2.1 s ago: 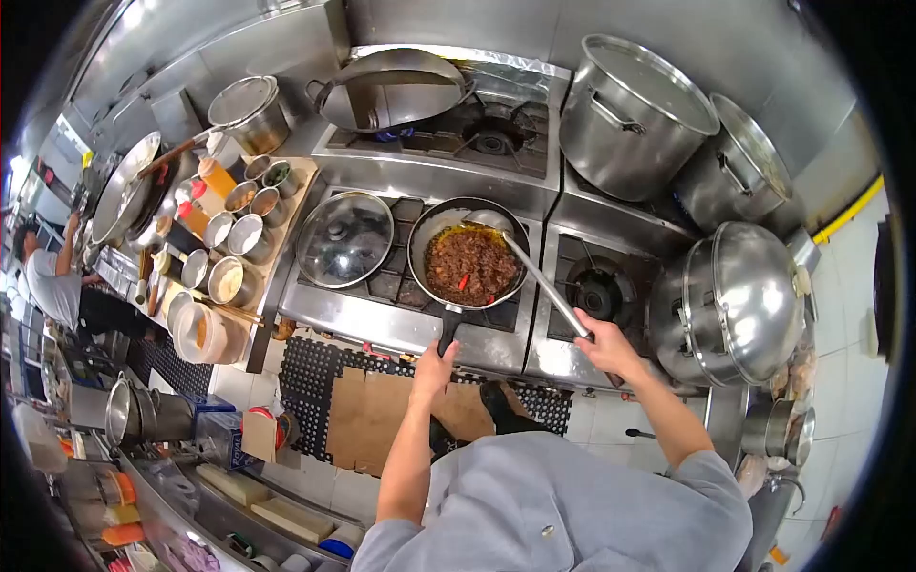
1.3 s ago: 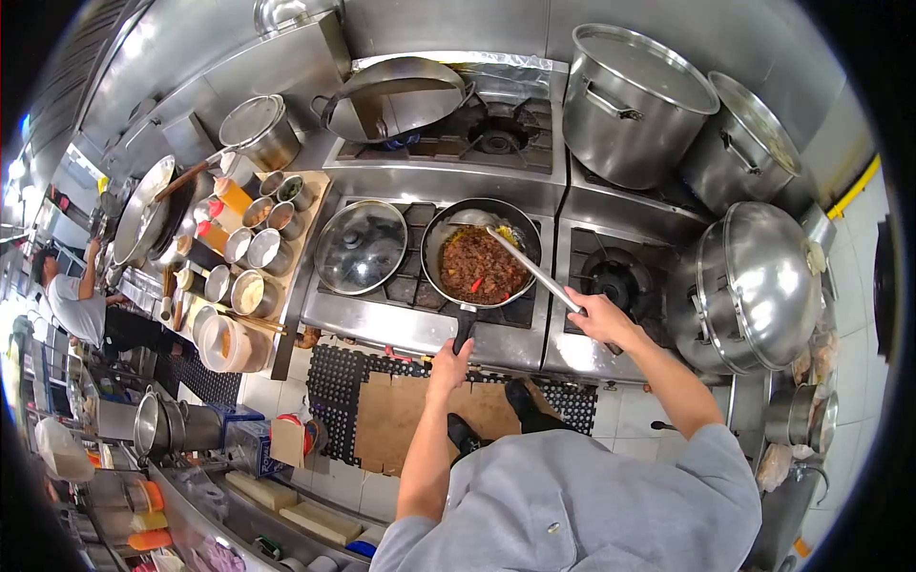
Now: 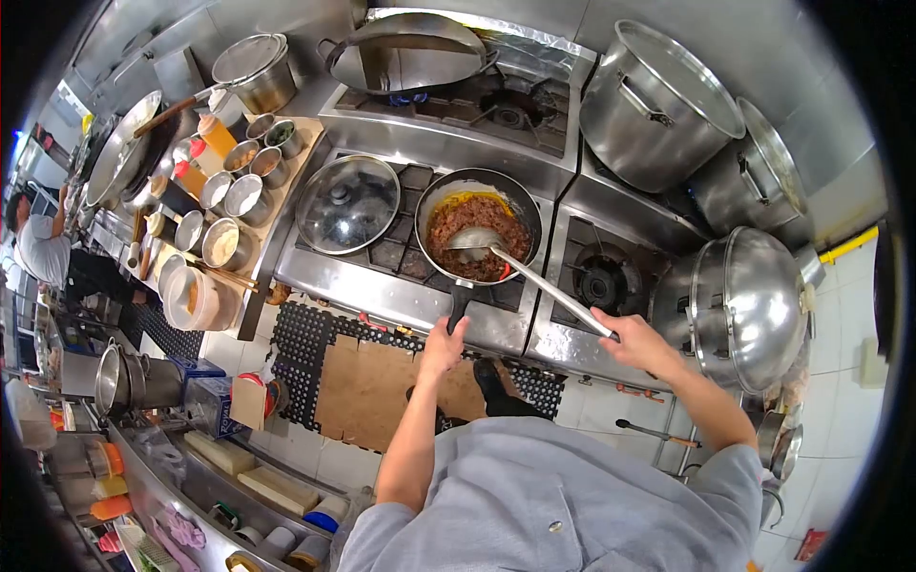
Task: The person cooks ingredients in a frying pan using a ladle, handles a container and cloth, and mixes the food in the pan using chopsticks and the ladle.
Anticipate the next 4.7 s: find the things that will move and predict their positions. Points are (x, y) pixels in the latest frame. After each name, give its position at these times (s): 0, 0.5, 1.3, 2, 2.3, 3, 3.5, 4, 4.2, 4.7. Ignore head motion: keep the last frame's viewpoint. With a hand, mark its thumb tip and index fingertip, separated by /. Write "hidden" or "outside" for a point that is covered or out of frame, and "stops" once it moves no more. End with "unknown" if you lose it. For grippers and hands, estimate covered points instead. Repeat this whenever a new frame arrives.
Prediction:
long steel ladle: (547, 287) (560, 265) (528, 269) (528, 269) (528, 269) (528, 269) (528, 269) (526, 268) (526, 270) (548, 288)
brass stove knob: hidden hidden (347, 367) (402, 330) (400, 329) (405, 328) (405, 328) hidden hidden hidden
left hand: (466, 317)/(460, 330) (487, 327)/(474, 328) (382, 492)/(378, 494) (411, 524)/(411, 526) (410, 522)/(411, 523) (406, 519)/(407, 521) (320, 472)/(323, 472) (390, 457)/(392, 460) (438, 400)/(441, 404) (490, 323)/(472, 320)
right hand: (604, 343)/(594, 309) (612, 347)/(610, 316) (438, 398)/(431, 377) (410, 320)/(408, 324) (406, 320)/(407, 322) (399, 371)/(410, 370) (353, 475)/(354, 460) (560, 341)/(573, 307) (566, 337)/(566, 303) (611, 351)/(606, 316)

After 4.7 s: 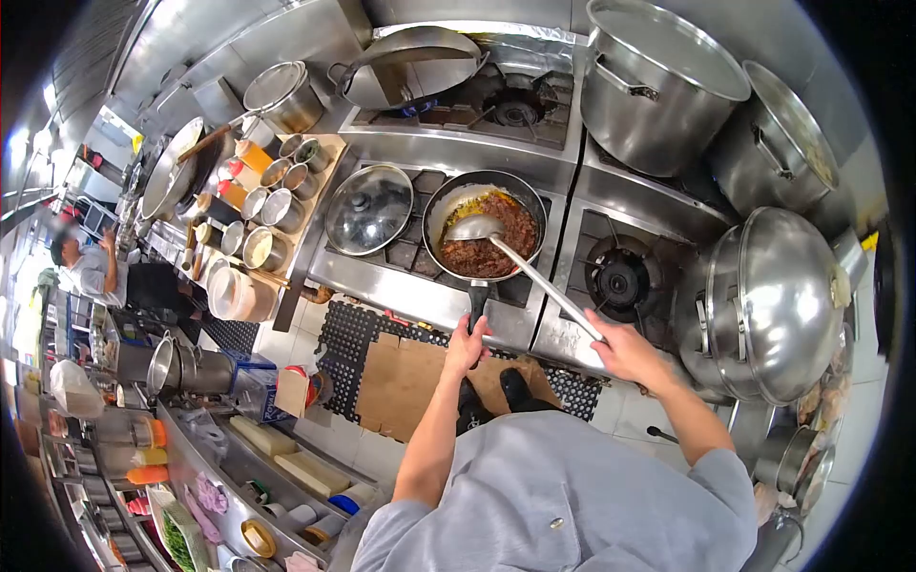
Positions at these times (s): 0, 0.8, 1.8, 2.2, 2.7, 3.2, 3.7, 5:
long steel ladle: (541, 282) (549, 266) (529, 276) (546, 298) (549, 245) (523, 263) (547, 234) (521, 262)
left hand: (483, 316)/(473, 314) (481, 316)/(473, 316) (481, 313)/(471, 312) (481, 314)/(471, 311) (470, 314)/(456, 304) stops
right hand: (595, 347)/(590, 309) (604, 331)/(599, 296) (568, 335)/(565, 302) (594, 364)/(593, 339) (591, 304)/(588, 274) (577, 309)/(562, 277) (613, 280)/(596, 249) (560, 328)/(560, 298)

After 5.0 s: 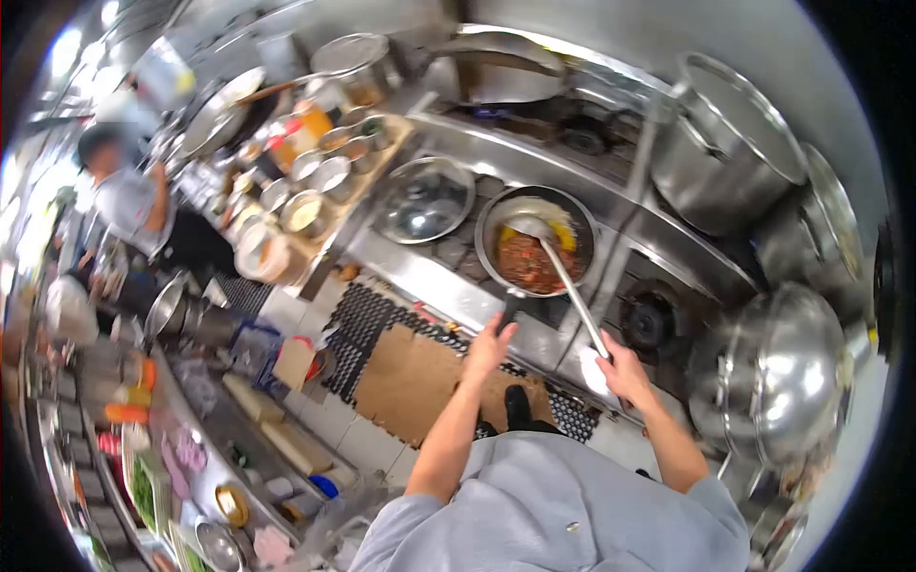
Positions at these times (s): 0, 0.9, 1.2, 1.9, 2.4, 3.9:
long steel ladle: (568, 286) (582, 301) (602, 283) (616, 303) (601, 303) (573, 280)
left hand: (514, 326)/(499, 314) (515, 327)/(501, 316) (512, 326)/(498, 313) (509, 324)/(496, 314) (518, 332)/(505, 330) (385, 465)/(389, 472)
right hand: (598, 357)/(603, 329) (618, 363)/(620, 330) (633, 352)/(636, 322) (673, 378)/(670, 343) (642, 368)/(641, 334) (600, 350)/(611, 320)

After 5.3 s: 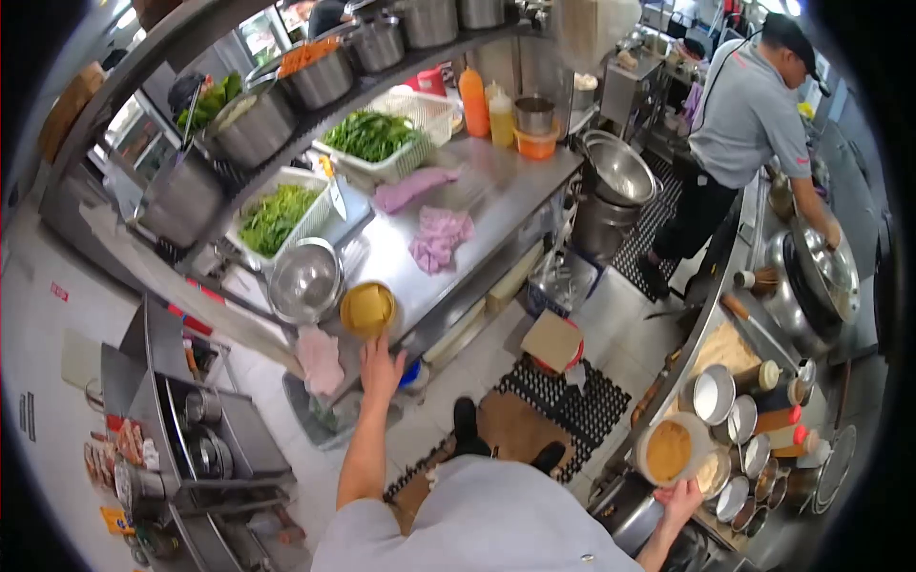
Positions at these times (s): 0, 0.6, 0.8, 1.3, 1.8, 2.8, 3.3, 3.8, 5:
clear plastic tub of orange powder: (670, 450) (414, 290) (373, 287) (358, 300) (407, 341) (241, 474) (176, 410) (170, 338) (232, 181)
yellow plastic lid: (368, 309) (328, 337) (322, 314) (359, 289) (404, 335) (240, 469) (176, 406) (172, 335) (235, 179)
left hand: (405, 354)/(389, 334) (299, 330)/(292, 318) (277, 298)/(280, 292) (326, 276)/(327, 271) (375, 340)/(361, 348) (224, 478)/(223, 487) (174, 410)/(175, 413) (165, 335)/(165, 340) (227, 176)/(227, 176)
right hand: (684, 477)/(682, 467) (437, 299)/(437, 293) (388, 276)/(393, 279) (371, 273)/(380, 261) (403, 317)/(409, 300) (246, 467)/(252, 464) (171, 392)/(178, 385) (173, 330)/(178, 332) (230, 181)/(234, 183)

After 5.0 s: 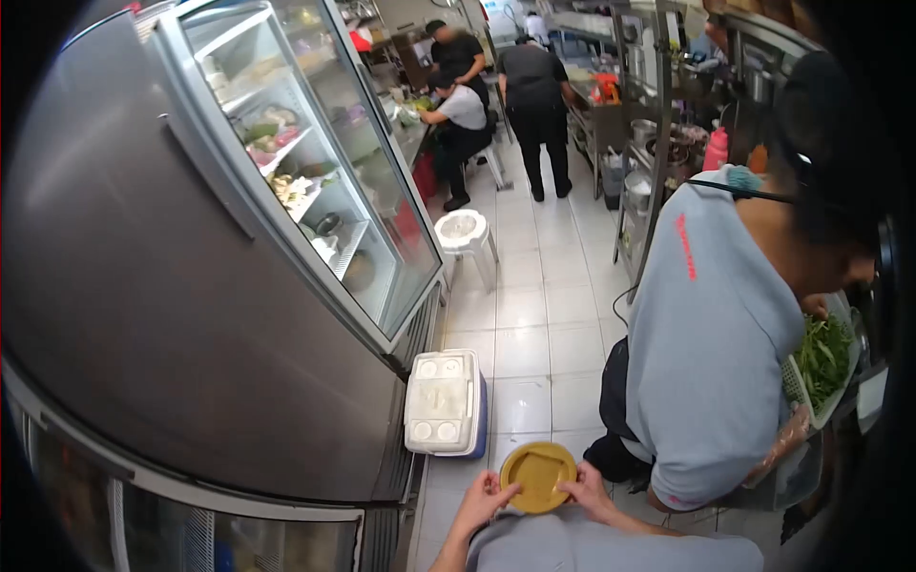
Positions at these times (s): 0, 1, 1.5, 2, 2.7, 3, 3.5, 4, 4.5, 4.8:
clear plastic tub of orange powder: (538, 486) (599, 303) hidden hidden hidden hidden hidden hidden hidden hidden
yellow plastic lid: (538, 478) (602, 305) (648, 302) (683, 299) hidden hidden hidden hidden hidden hidden
left hand: (520, 491)/(500, 492) (468, 279)/(466, 282) unknown
right hand: (559, 488)/(567, 482) (598, 307)/(601, 315) unknown

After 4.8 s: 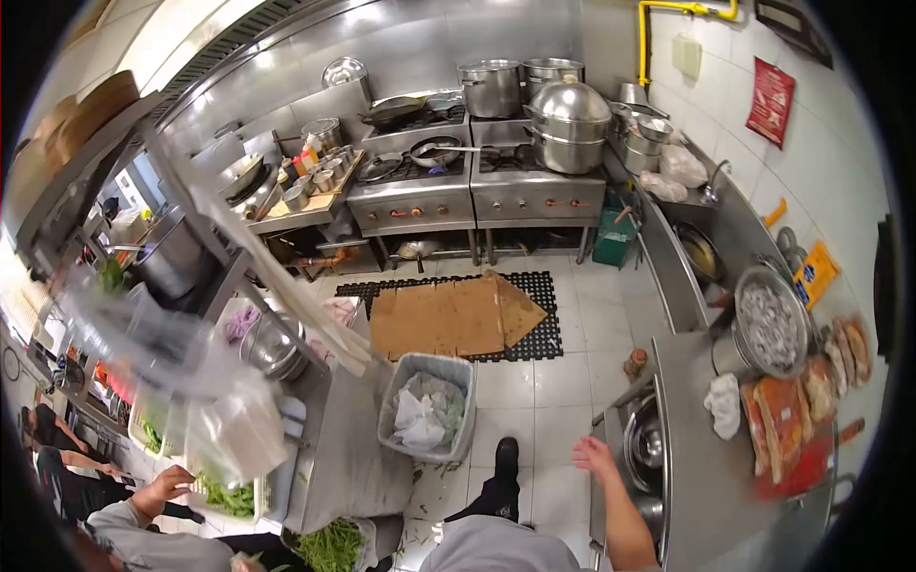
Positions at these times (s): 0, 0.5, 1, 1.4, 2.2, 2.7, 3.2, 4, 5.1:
left hand: (461, 506)/(457, 511) (453, 422)/(460, 434) (458, 311)/(460, 314) (444, 293)/(445, 298) (447, 158)/(448, 168) (435, 161)/(432, 170) stops
right hand: (580, 445)/(578, 442) (570, 416)/(571, 420) (535, 228)/(536, 226) (482, 147)/(479, 137) (483, 135)/(475, 131) (470, 137)/(465, 132) (468, 129)/(461, 126) (463, 139)/(467, 139) (458, 134)/(456, 132)

